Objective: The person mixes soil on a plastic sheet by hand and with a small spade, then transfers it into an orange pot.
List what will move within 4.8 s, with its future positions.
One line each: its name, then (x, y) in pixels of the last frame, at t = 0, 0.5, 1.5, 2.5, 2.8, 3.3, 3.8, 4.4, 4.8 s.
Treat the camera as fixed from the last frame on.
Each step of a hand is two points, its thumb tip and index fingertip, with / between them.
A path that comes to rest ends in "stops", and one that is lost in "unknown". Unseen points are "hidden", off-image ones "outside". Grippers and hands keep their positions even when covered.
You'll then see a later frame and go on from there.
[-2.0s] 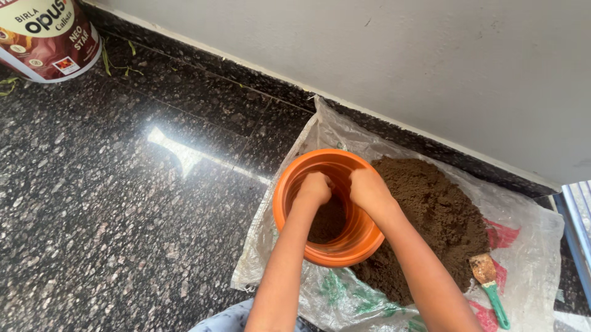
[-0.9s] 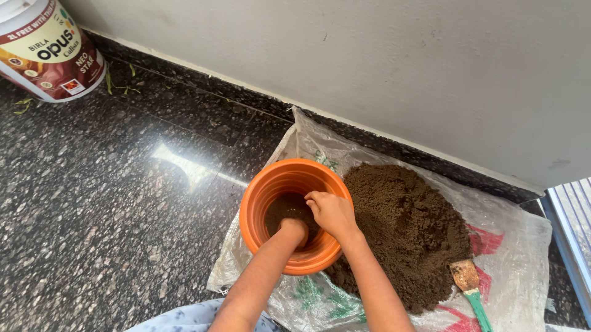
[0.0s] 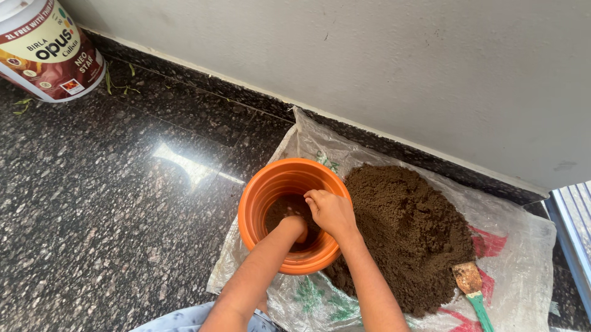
left hand: (301, 233)/(299, 218) (300, 232)/(306, 227) (290, 222)/(292, 217) (287, 200)/(295, 197) (291, 201)/(296, 198) (290, 195)/(290, 197) (381, 196)/(360, 178) (358, 266)/(363, 222) (363, 243)/(370, 225)
right hand: (309, 199)/(308, 197) (315, 196)/(310, 194) (304, 203)/(310, 200) (296, 200)/(289, 197) (298, 207)/(298, 200) (305, 206)/(306, 200) (381, 206)/(387, 177) (372, 268)/(404, 232) (383, 254)/(398, 231)

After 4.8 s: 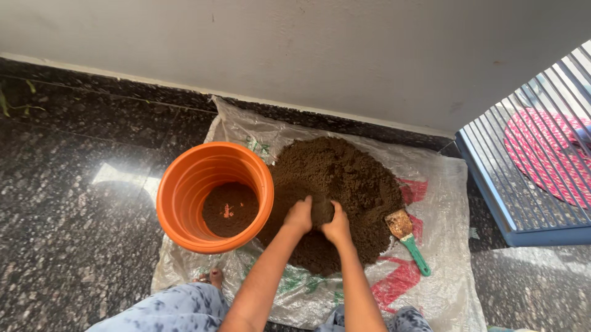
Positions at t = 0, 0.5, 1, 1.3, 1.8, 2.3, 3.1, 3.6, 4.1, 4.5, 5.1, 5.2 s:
handful of brown soil: hidden hidden (332, 206) (341, 196) (301, 162) (230, 166) (233, 179) (230, 177) hidden hidden hidden hidden
left hand: (304, 219)/(308, 201) (329, 204)/(327, 181) (327, 194)/(329, 187) (320, 178)/(338, 180) (266, 138)/(285, 139) (216, 153)/(211, 140) (222, 173)/(226, 161) (227, 175)/(228, 172) (212, 177)/(216, 175) (213, 177)/(213, 174) (240, 166)/(239, 169) (241, 159)/(241, 169)
right hand: (323, 225)/(334, 201) (343, 199)/(344, 184) (345, 200)/(337, 190) (366, 193)/(354, 183) (325, 143)/(314, 136) (235, 149)/(236, 137) (233, 175)/(229, 164) (239, 178)/(234, 175) (224, 186)/(222, 183) (217, 185)/(215, 177) (235, 174)/(244, 173) (234, 174)/(246, 173)

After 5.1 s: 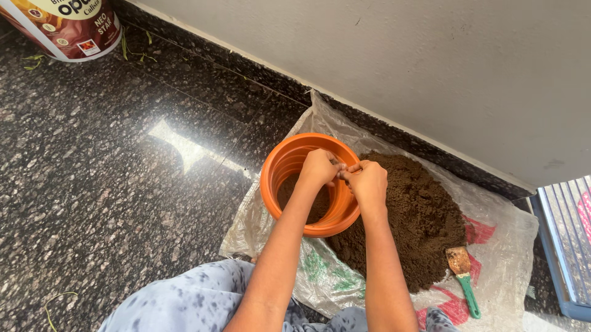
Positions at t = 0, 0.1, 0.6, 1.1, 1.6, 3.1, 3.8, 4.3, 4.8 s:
handful of brown soil: hidden hidden hidden hidden hidden (363, 175) (341, 171) (330, 181) (348, 182)
left hand: (341, 167)/(337, 169) (345, 160)/(338, 169) (360, 150)/(336, 159) (422, 206)/(412, 172) (400, 228)/(389, 206) (366, 151)/(361, 137) (335, 161)/(339, 147) (327, 167)/(322, 165) (349, 172)/(353, 178)
right hand: (342, 173)/(348, 174) (341, 173)/(349, 175) (331, 188)/(337, 174) (414, 216)/(442, 193) (407, 233)/(409, 230) (369, 154)/(370, 147) (347, 160)/(349, 150) (326, 164)/(326, 155) (358, 166)/(353, 160)

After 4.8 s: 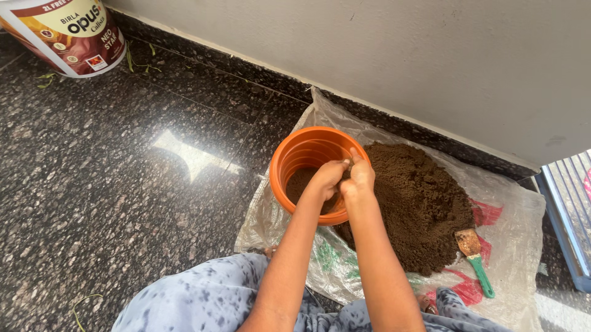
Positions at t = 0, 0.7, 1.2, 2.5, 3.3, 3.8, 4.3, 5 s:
handful of brown soil: (346, 172) (337, 164) (338, 167) hidden hidden hidden hidden hidden
left hand: (346, 162)/(351, 168) (335, 169)/(332, 174) (336, 163)/(332, 166) (332, 153)/(332, 138) (395, 169)/(396, 167) (364, 238)/(378, 190) (382, 215)/(388, 203) (409, 191)/(408, 183)
right hand: (355, 156)/(350, 150) (335, 170)/(334, 163) (342, 157)/(340, 155) (343, 151)/(347, 148) (442, 184)/(442, 181) (388, 247)/(430, 222) (392, 226)/(414, 206) (418, 207)/(424, 197)

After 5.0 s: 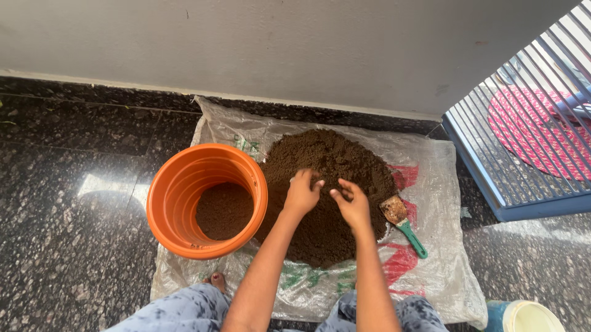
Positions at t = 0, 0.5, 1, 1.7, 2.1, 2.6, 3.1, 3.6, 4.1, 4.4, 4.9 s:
handful of brown soil: hidden (318, 211) (326, 198) (246, 155) (201, 153) (218, 189) (213, 180) (174, 178) (184, 180) stops
left hand: (318, 183)/(317, 175) (304, 194)/(310, 191) (298, 175)/(318, 178) (221, 134)/(226, 126) (171, 136)/(178, 127) (177, 176)/(189, 171) (172, 169)/(186, 159) (153, 168)/(165, 158) (163, 170)/(176, 160) (162, 170)/(174, 161) (167, 163)/(178, 157)
right hand: (329, 197)/(335, 184) (334, 202)/(331, 192) (350, 190)/(342, 179) (256, 137)/(245, 128) (215, 131)/(200, 122) (239, 174)/(226, 169) (245, 171)/(238, 168) (199, 185)/(195, 179) (224, 181)/(217, 174) (221, 190)/(220, 189) (218, 171)/(215, 155)

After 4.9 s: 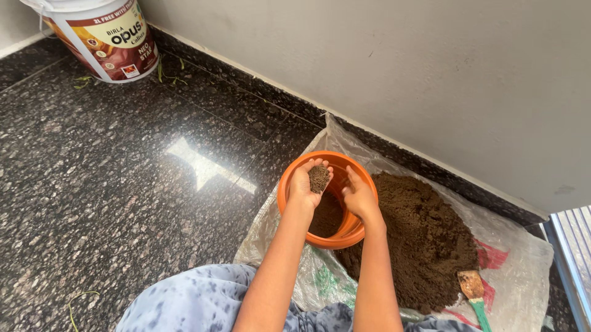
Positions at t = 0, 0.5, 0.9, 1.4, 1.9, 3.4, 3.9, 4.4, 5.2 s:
handful of brown soil: (318, 178) (339, 188) hidden hidden hidden hidden hidden hidden hidden
left hand: (312, 162)/(320, 161) (338, 172)/(340, 162) (333, 161)/(344, 171) (349, 161)/(348, 171) (318, 158)/(334, 166) (376, 243)/(380, 233) (417, 236)/(425, 221) (430, 230)/(419, 221) (408, 230)/(409, 226)
right hand: (347, 184)/(347, 170) (352, 183)/(341, 177) (356, 176)/(340, 175) (355, 163)/(346, 170) (336, 173)/(326, 159) (387, 263)/(411, 247) (418, 243)/(418, 228) (440, 227)/(440, 222) (432, 218)/(431, 236)

